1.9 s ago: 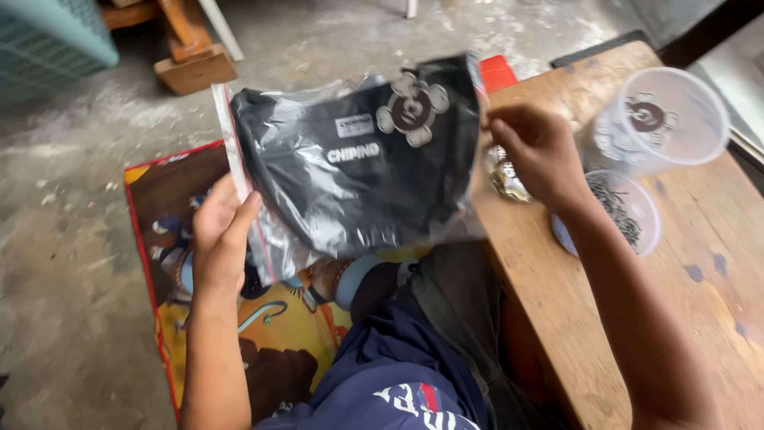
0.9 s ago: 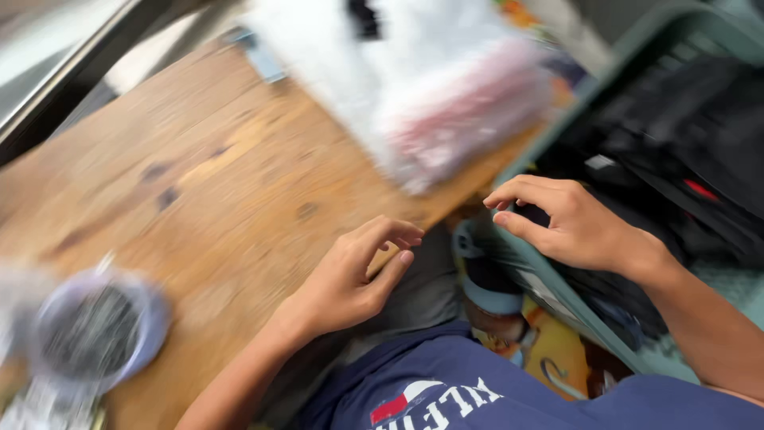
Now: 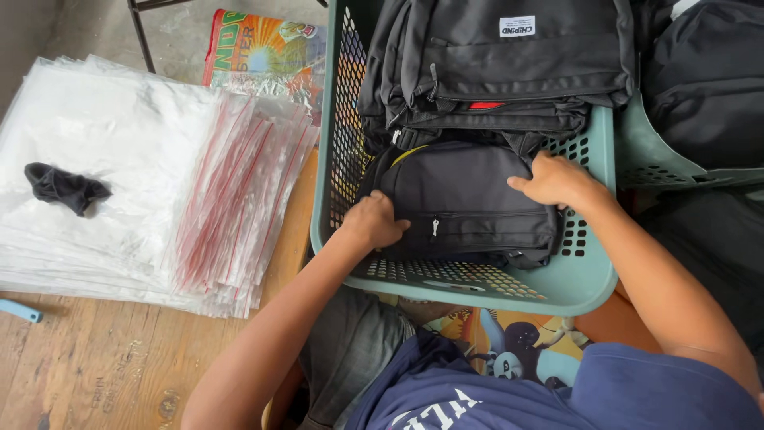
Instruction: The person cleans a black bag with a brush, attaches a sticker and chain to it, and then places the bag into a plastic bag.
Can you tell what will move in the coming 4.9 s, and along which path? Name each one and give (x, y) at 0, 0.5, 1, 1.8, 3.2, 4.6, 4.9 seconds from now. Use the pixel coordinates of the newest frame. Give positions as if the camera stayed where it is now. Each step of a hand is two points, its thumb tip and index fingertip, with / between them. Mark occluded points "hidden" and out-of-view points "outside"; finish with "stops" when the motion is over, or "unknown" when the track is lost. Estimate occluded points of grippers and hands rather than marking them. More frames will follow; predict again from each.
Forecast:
black zippered bag with a white label: (466, 201) (387, 202) outside outside stops
small light blue brush: (12, 308) (12, 308) (12, 308) (12, 308) outside outside (19, 383)
left hand: (408, 221)/(378, 207) (253, 214)/(232, 203) outside outside outside outside outside
right hand: (513, 180)/(548, 160) (499, 156)/(488, 150) (181, 349)/(161, 323) (125, 365)/(134, 334) outside outside (46, 372)/(36, 367)

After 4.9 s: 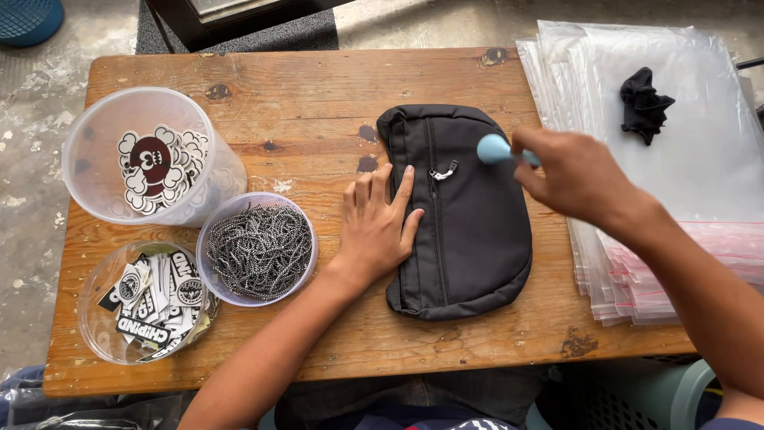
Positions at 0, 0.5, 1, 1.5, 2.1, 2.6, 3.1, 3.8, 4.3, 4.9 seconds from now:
small light blue brush: (510, 153) (449, 113) (549, 232) (541, 126) (478, 127) (520, 125) (506, 279) (544, 224) (576, 204) (522, 119)
left hand: (420, 213)/(410, 169) (425, 214)/(428, 181) (424, 214)/(430, 181) (441, 226)/(434, 182) (443, 225)/(444, 183) (442, 225)/(445, 182) (441, 224)/(446, 183) (442, 227)/(450, 185) (500, 204)/(534, 195) (508, 193)/(522, 194)
right hand: (519, 169)/(522, 160) (459, 124)/(453, 112) (561, 238)/(555, 233) (548, 146)/(545, 136) (490, 143)/(486, 131) (527, 142)/(528, 128) (528, 283)/(510, 273) (556, 250)/(551, 230) (581, 218)/(584, 208) (531, 131)/(529, 128)

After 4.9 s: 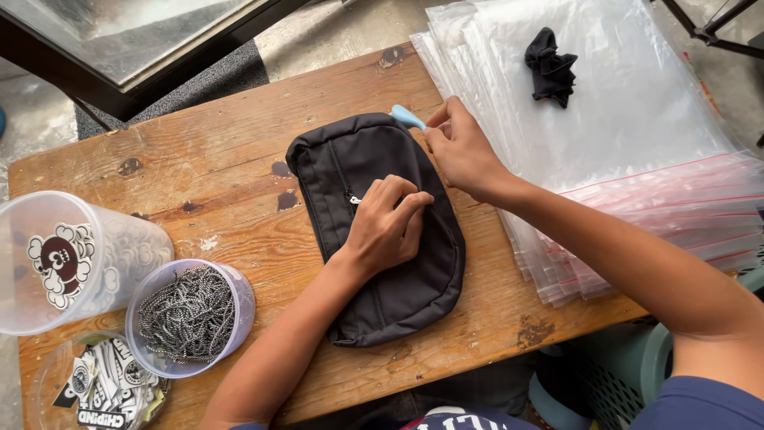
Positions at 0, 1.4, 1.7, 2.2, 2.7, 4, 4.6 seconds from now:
black zippered bag with a white label: (378, 229) (378, 229) (378, 229) (378, 229) (378, 229) (367, 232) (368, 175)
small light blue brush: (417, 122) (462, 256) (470, 185) (381, 137) (323, 133) (463, 270) (533, 81)
left hand: (417, 202)/(429, 200) (432, 210)/(437, 190) (420, 215)/(431, 205) (356, 248)/(340, 213) (332, 244)/(325, 216) (322, 246)/(315, 221) (301, 239)/(292, 230)
right hand: (431, 131)/(430, 128) (484, 267)/(468, 250) (485, 199)/(482, 188) (390, 147)/(389, 129) (343, 145)/(333, 134) (452, 254)/(462, 257) (483, 95)/(515, 109)

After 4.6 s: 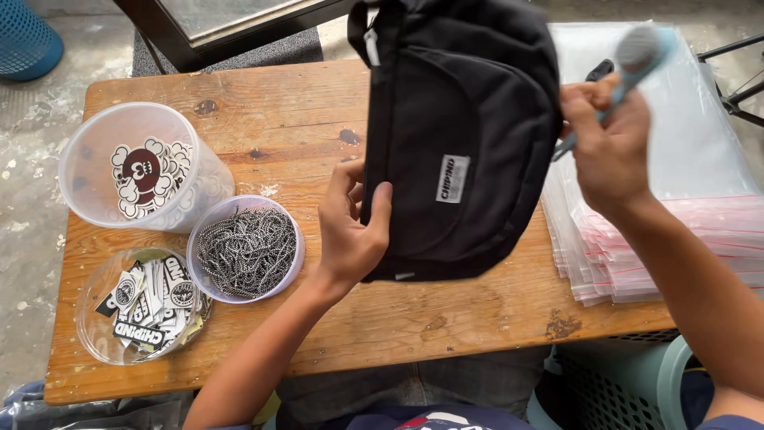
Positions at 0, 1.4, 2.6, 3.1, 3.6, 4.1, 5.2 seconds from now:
black zippered bag with a white label: (456, 141) (434, 190) (434, 190) (434, 190) (434, 190) (434, 190) (456, 188)
small light blue brush: (621, 84) (423, 258) (508, 262) (480, 255) (506, 210) (483, 233) (478, 203)
left hand: (387, 185)/(380, 176) (379, 206)/(373, 191) (451, 259)/(447, 234) (447, 238)/(442, 239) (447, 241)/(439, 242) (449, 239)/(437, 241) (380, 238)/(370, 230)
right hand: (569, 91)/(599, 106) (436, 269)/(423, 257) (522, 275)/(514, 262) (500, 269)/(487, 262) (520, 235)/(513, 219) (498, 246)/(491, 237) (489, 220)/(491, 199)

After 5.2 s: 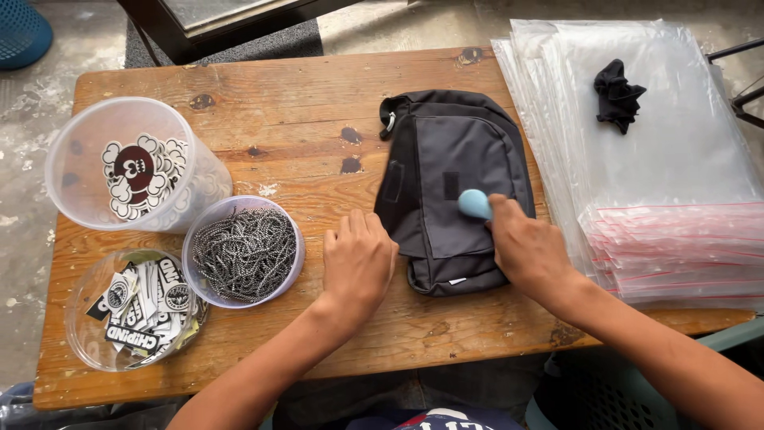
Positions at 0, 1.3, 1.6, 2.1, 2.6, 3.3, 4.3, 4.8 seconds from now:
black zippered bag with a white label: (460, 191) (451, 187) (451, 187) (451, 187) (451, 187) (451, 187) (441, 193) (445, 202)
small light blue brush: (482, 207) (398, 101) (383, 196) (428, 233) (433, 125) (441, 135) (479, 165) (479, 156)
left hand: (381, 241)/(372, 233) (383, 233)/(357, 192) (371, 236)/(346, 187) (392, 225)/(365, 180) (386, 235)/(412, 195) (390, 232)/(412, 195) (433, 248)/(439, 195) (425, 168)/(436, 132)
right hand: (493, 224)/(496, 203) (410, 114)/(405, 102) (397, 202)/(387, 193) (445, 241)/(430, 225) (443, 137)/(437, 125) (446, 144)/(444, 132) (483, 178)/(492, 166) (483, 169)/(491, 157)

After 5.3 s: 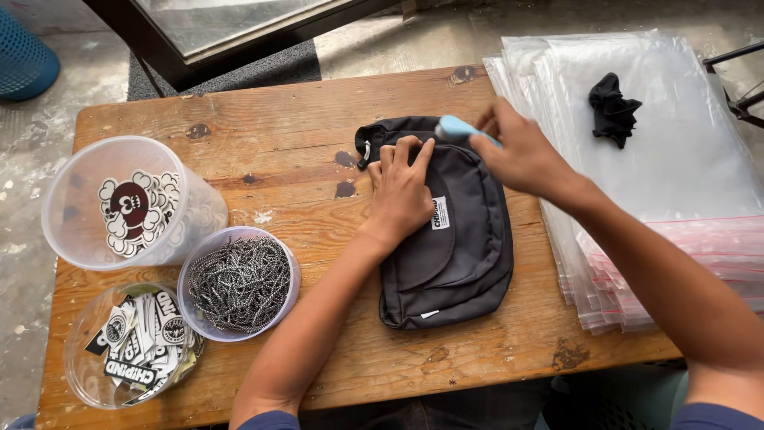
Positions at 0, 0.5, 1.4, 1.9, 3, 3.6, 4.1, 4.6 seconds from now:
small light blue brush: (467, 131) (483, 146) (497, 263) (491, 160) (488, 325) (480, 190) (462, 108) (490, 276)
left hand: (415, 194)/(431, 143) (416, 190)/(427, 157) (437, 208)/(446, 186) (419, 214)/(422, 193) (419, 224)/(436, 194) (417, 224)/(434, 195) (418, 224)/(432, 195) (419, 218)/(432, 196)
right hand: (470, 139)/(482, 130) (492, 148)/(489, 145) (509, 279)/(505, 266) (498, 172)/(499, 164) (497, 343)/(491, 326) (485, 200)/(489, 191) (465, 114)/(473, 110) (528, 284)/(508, 267)

